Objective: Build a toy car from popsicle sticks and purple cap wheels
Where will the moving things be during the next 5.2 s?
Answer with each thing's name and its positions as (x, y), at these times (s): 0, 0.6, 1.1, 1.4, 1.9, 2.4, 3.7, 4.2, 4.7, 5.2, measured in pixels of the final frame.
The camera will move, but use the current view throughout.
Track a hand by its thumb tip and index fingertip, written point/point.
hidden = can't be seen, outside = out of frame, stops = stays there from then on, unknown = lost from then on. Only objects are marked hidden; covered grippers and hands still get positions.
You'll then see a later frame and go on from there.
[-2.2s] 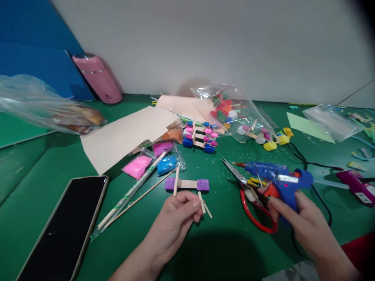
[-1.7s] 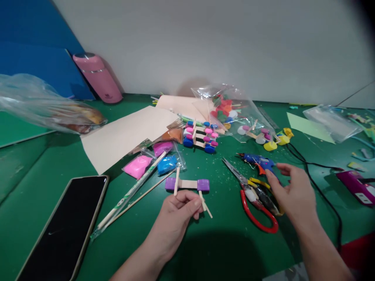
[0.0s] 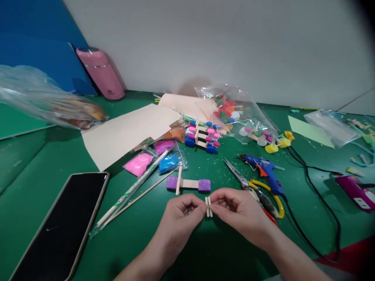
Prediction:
left hand: (210, 207)/(208, 217) (210, 206)/(208, 216) (210, 206)/(208, 216) (210, 206)/(209, 216) (207, 204)/(206, 212) (208, 204)/(204, 212) (213, 207)/(218, 219) (213, 205)/(218, 216) (208, 219)/(215, 218) (208, 217)/(214, 218)
right hand: (210, 207)/(208, 206) (211, 206)/(206, 206) (210, 205)/(206, 205) (211, 205)/(206, 206) (218, 201)/(212, 193) (224, 200)/(222, 205) (218, 199)/(214, 187) (235, 188)/(235, 203) (212, 215)/(209, 204) (213, 210)/(207, 205)

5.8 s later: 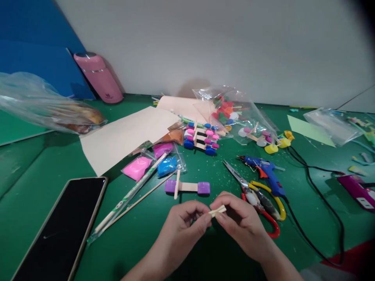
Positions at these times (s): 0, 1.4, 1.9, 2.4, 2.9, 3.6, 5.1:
short wooden dowel: (216, 210) (212, 209) (212, 208) (215, 207) (207, 210) stops
short wooden dowel: (217, 212) (213, 211) (213, 210) (216, 210) (208, 212) stops
left hand: (214, 214)/(214, 222) (210, 213)/(208, 224) (209, 213)/(208, 224) (208, 209)/(212, 225) (206, 220)/(216, 214) (205, 217)/(213, 215) (208, 217)/(213, 211)
right hand: (217, 213)/(211, 212) (217, 201)/(223, 217) (216, 200)/(222, 216) (219, 198)/(224, 213) (211, 201)/(217, 217) (212, 201)/(216, 215) (214, 202)/(218, 213)

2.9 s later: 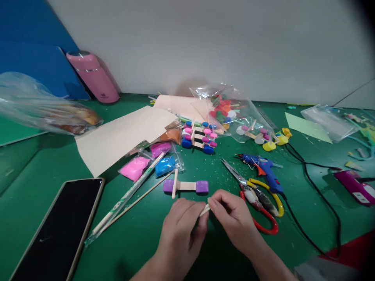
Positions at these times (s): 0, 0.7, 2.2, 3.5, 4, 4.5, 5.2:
short wooden dowel: (204, 209) (204, 208) (207, 208) (210, 222) (202, 208) (201, 215) (201, 215)
short wooden dowel: (206, 211) (205, 211) (208, 210) (211, 222) (204, 208) (203, 215) (203, 215)
left hand: (204, 218)/(214, 213) (203, 216)/(211, 213) (206, 216)/(211, 210) (211, 213)/(213, 232) (203, 205)/(205, 221) (203, 206)/(207, 214) (204, 205)/(206, 216)
right hand: (209, 200)/(215, 215) (210, 200)/(214, 214) (211, 200)/(216, 212) (213, 211)/(216, 219) (205, 214)/(207, 223) (201, 222)/(212, 239) (201, 222)/(215, 237)

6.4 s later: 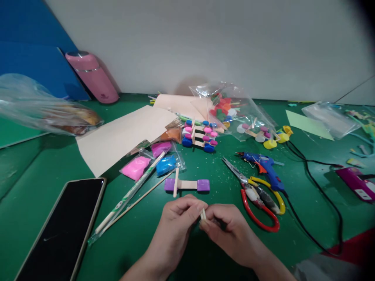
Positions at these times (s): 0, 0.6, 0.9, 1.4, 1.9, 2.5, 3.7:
short wooden dowel: (202, 215) (205, 211) (205, 212) (208, 212) (210, 215) (210, 201) (206, 209)
short wooden dowel: (204, 215) (207, 211) (208, 212) (211, 211) (213, 214) (210, 204) (209, 209)
left hand: (205, 205)/(208, 218) (208, 207)/(212, 215) (209, 209)/(217, 215) (210, 215)/(224, 205) (213, 216)/(222, 214) (205, 202)/(206, 207) (210, 210)/(216, 215)
right hand: (202, 221)/(217, 235) (202, 218)/(215, 235) (203, 218)/(211, 233) (207, 215)/(201, 208) (207, 214)/(203, 215) (220, 198)/(213, 205) (212, 210)/(205, 209)

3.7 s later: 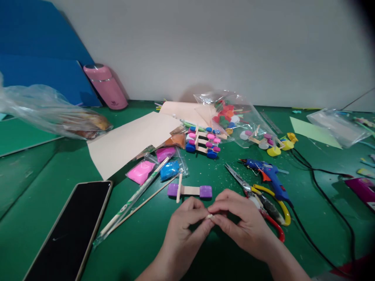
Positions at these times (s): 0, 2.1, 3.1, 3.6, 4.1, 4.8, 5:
blue hot glue gun: (269, 173) (271, 172) (228, 187) (225, 186) (223, 183) stops
popsicle stick chassis with purple ends: (190, 190) (189, 195) (184, 197) stops
left hand: (213, 218)/(218, 222) (223, 235)/(226, 234) (218, 236)/(221, 229) (219, 239)/(220, 231) stops
right hand: (215, 218)/(208, 216) (275, 181)/(276, 181) (239, 206)/(236, 204) (237, 205)/(238, 205) (232, 202)/(235, 203) (233, 201)/(239, 204) (233, 199)/(241, 204)

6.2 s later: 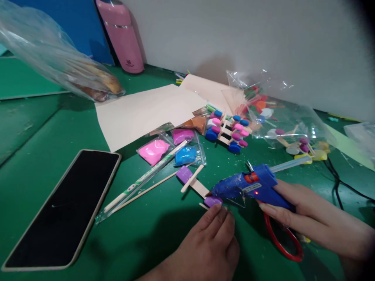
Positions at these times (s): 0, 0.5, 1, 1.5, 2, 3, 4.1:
blue hot glue gun: (255, 184) (260, 183) (260, 180) (293, 179) (309, 191) (317, 193) (317, 193)
left hand: (237, 243)/(235, 234) (238, 245)/(236, 235) (237, 244)/(235, 236) (242, 250)/(244, 254) (207, 204)/(212, 201) stops
right hand: (263, 209)/(259, 205) (267, 209)/(274, 216) (266, 205)/(268, 208) (298, 195)/(287, 191) (305, 206)/(309, 194) (208, 215)/(216, 210) (209, 214)/(216, 209)

